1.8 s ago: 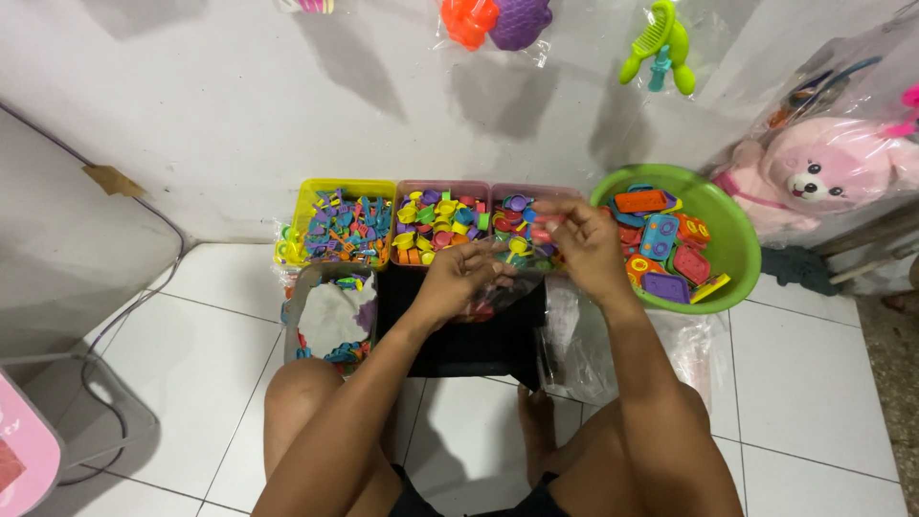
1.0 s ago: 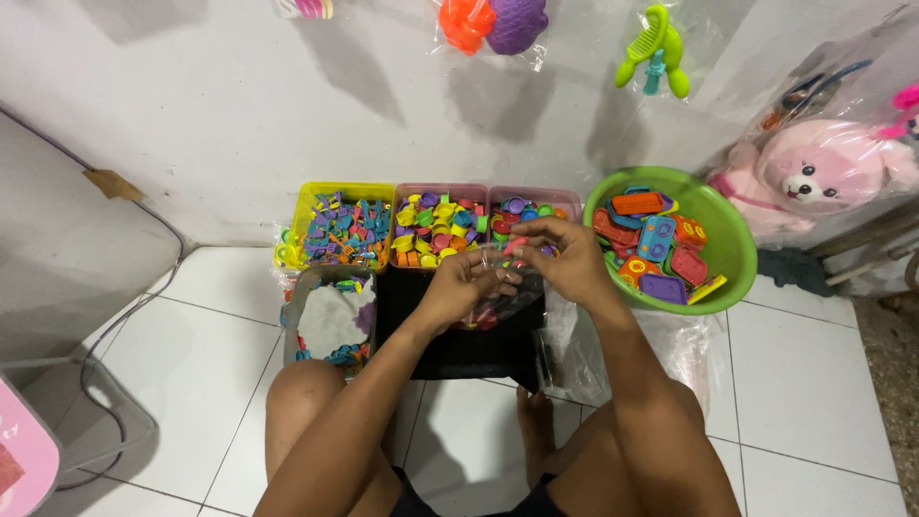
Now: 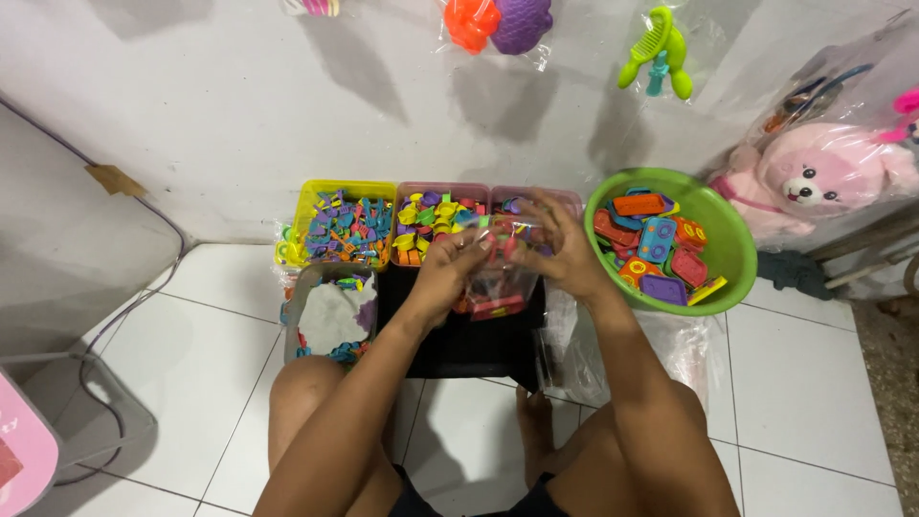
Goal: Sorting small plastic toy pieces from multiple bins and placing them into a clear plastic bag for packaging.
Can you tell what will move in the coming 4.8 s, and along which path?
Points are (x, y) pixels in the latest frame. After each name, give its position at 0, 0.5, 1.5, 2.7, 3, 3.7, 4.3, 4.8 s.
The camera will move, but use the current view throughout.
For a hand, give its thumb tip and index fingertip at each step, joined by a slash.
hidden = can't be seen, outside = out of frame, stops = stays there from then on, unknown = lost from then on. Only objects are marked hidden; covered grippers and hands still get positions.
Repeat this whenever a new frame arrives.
clear plastic bag with red toy stove: (500, 267) (475, 259) (496, 243) (498, 195) (485, 190) (487, 201) (507, 197) (525, 203)
small red toy piece: (507, 250) (477, 231) (495, 233) (502, 228) (500, 229) (496, 232) (496, 240) hidden
left hand: (489, 241)/(496, 230) (455, 211)/(471, 202) (499, 282)/(491, 226) (494, 260)/(497, 240) (499, 259)/(499, 241) (499, 256)/(500, 244) (483, 260)/(495, 237) (485, 271)/(500, 247)
right hand: (510, 261)/(530, 191) (473, 291)/(468, 268) (499, 250)/(498, 231) (522, 243)/(518, 241) (519, 237)/(522, 234) (511, 248)/(511, 237) (514, 245)/(515, 231) (512, 239)/(517, 228)

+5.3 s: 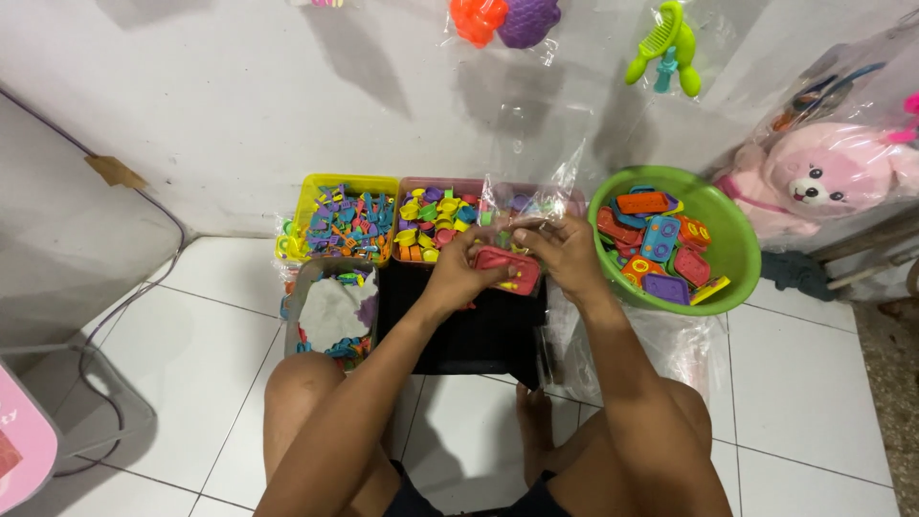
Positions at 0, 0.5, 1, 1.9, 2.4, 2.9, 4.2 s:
clear plastic bag with red toy stove: (526, 201) (516, 195) (493, 207) (437, 215) (438, 205) (498, 265) (519, 270)
orange toy utensil set: (463, 300) (463, 300) (463, 300) (445, 288) (481, 248) (604, 196) (551, 237)
left hand: (515, 274)/(499, 237) (512, 274)/(508, 248) (478, 219)/(487, 201) (421, 195)/(436, 189) (418, 196)/(429, 189) (489, 244)/(498, 241) (511, 254)/(521, 252)
right hand: (515, 234)/(520, 219) (524, 225)/(525, 216) (514, 239)/(510, 229) (458, 303)/(460, 285) (499, 244)/(503, 231) (625, 207)/(647, 187) (560, 226)/(562, 217)

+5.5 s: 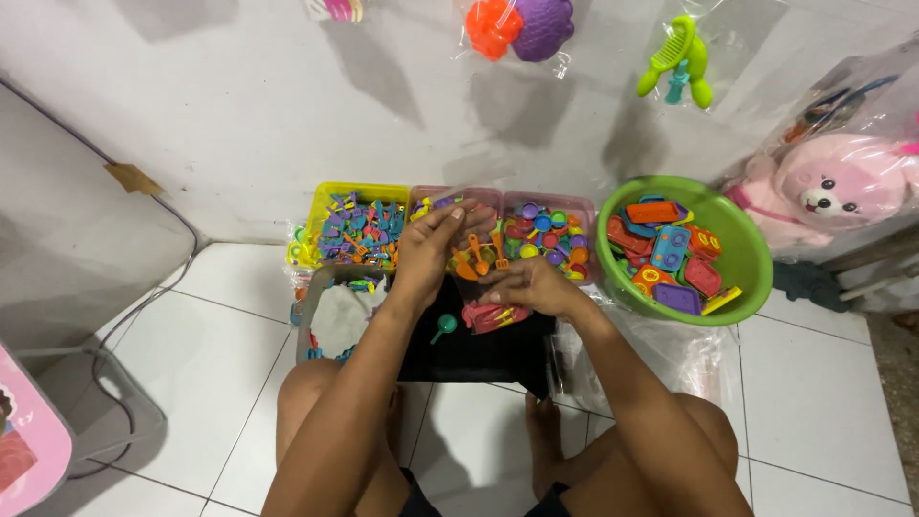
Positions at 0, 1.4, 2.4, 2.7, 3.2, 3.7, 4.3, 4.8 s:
clear plastic bag with red toy stove: (481, 266) (538, 247) (535, 252) (531, 245) (533, 240) (538, 230) (537, 228) (522, 242)
orange toy utensil set: (480, 257) (527, 243) (526, 261) (523, 262) (525, 261) (525, 257) (522, 279) (515, 275)
left hand: (458, 212)/(471, 200) (506, 293)/(522, 276) (501, 291)/(517, 275) (505, 285)/(517, 257) (500, 284)/(511, 258) (511, 288)/(519, 259) (501, 293)/(522, 263) (505, 260)/(511, 256)
right hand: (493, 300)/(485, 279) (554, 217)/(545, 212) (545, 234)/(544, 228) (539, 247)/(538, 230) (539, 245)/(541, 233) (543, 238)/(545, 224) (538, 240)/(537, 237) (528, 241)/(537, 220)

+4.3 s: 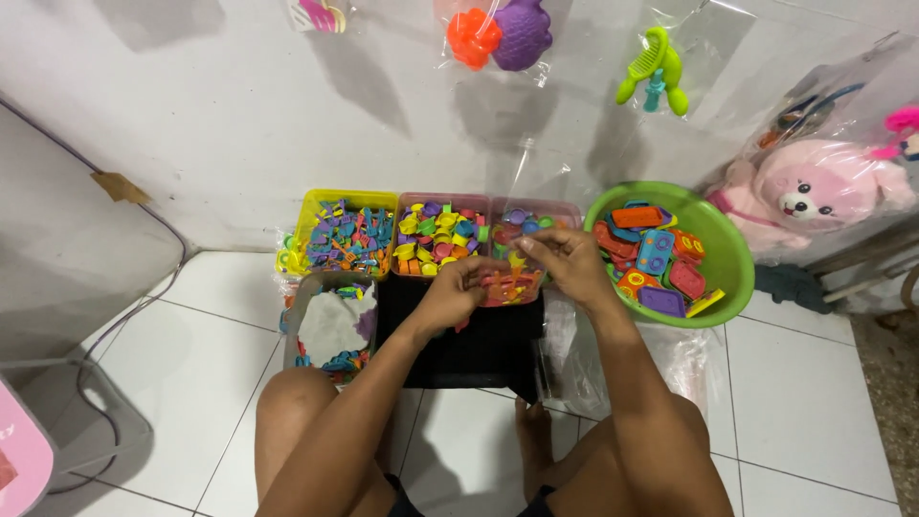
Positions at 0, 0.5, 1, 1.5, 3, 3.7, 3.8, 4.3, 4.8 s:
clear plastic bag with red toy stove: (520, 233) (505, 246) (448, 199) (450, 199) (510, 262) (492, 254) (493, 255) (496, 272) (489, 275)
orange toy utensil set: (505, 283) (499, 278) (459, 255) (447, 251) hidden hidden hidden hidden hidden
small red toy wok: (461, 323) (461, 323) (455, 318) (455, 324) (525, 258) (541, 239) (544, 239) (536, 237) (518, 262)
left hand: (485, 296)/(506, 267) (489, 264)/(495, 260) (440, 230)/(450, 222) (434, 231)/(442, 219) (503, 265)/(471, 214) (478, 245)/(480, 236) (482, 245)/(483, 237) (489, 259)/(490, 252) (486, 260)/(487, 252)
right hand: (520, 244)/(520, 241) (511, 245)/(519, 225) (457, 320)/(459, 312) (459, 326)/(466, 325) (517, 273)/(525, 271) (523, 243)/(527, 230) (528, 239)/(532, 222) (523, 246)/(530, 219) (526, 243)/(522, 241)

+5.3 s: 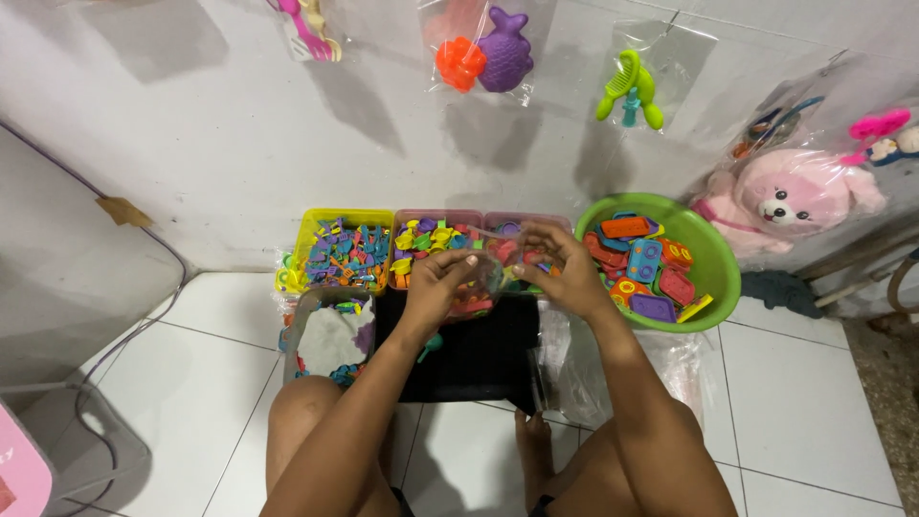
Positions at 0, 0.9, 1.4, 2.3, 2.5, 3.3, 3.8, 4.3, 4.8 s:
clear plastic bag with red toy stove: (481, 273) (485, 268) (483, 266) (447, 247) (445, 244) (437, 244) (437, 256) (490, 293) (503, 300)
small red toy wok: (504, 254) (501, 260) (483, 291) (451, 273) (448, 269) (435, 265) hidden hidden hidden
teal toy frying pan: (432, 343) (432, 343) (432, 343) (432, 343) (432, 343) (441, 350) (525, 253) (556, 217) (536, 244)
left hand: (473, 262)/(477, 252) (471, 258)/(477, 247) (469, 255)/(474, 244) (427, 232)/(430, 223) (423, 233)/(427, 225) (409, 226)/(416, 217) (418, 233)/(425, 226) (477, 274)/(482, 269) (492, 282)/(498, 276)
right hand: (512, 272)/(524, 228) (515, 256)/(520, 253) (509, 268)/(513, 250) (467, 373)/(459, 367) (428, 376)/(423, 375) (429, 359)/(440, 346) (510, 258)/(511, 252) (556, 228)/(557, 209) (516, 263)/(528, 237)

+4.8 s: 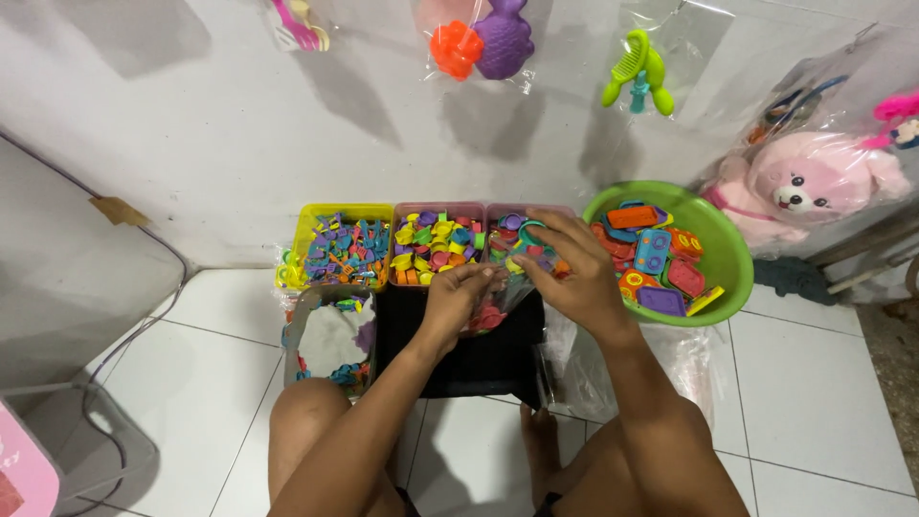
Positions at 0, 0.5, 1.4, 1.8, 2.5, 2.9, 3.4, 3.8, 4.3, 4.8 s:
clear plastic bag with red toy stove: (498, 292) (493, 293) (473, 266) (471, 265) (472, 267) (475, 264) (509, 233) (514, 228) (519, 225) (505, 246)
teal toy frying pan: (530, 234) (506, 256) (475, 232) (476, 236) (473, 249) (474, 283) (494, 256) (498, 252) (502, 255) (491, 271)
left hand: (487, 272)/(495, 266) (490, 276)/(495, 268) (450, 240)/(460, 233) (451, 241)/(455, 222) (446, 232)/(453, 219) (450, 231)/(452, 214) (483, 290)/(487, 254) (487, 292)/(491, 249) (493, 286)/(492, 253) (483, 260)/(485, 247)
right hand: (510, 254)/(521, 227) (511, 257)/(511, 250) (487, 295)/(489, 282) (488, 290)/(486, 273) (494, 296)/(490, 275) (496, 289)/(493, 269) (509, 267)/(507, 240) (513, 249)/(511, 234) stops

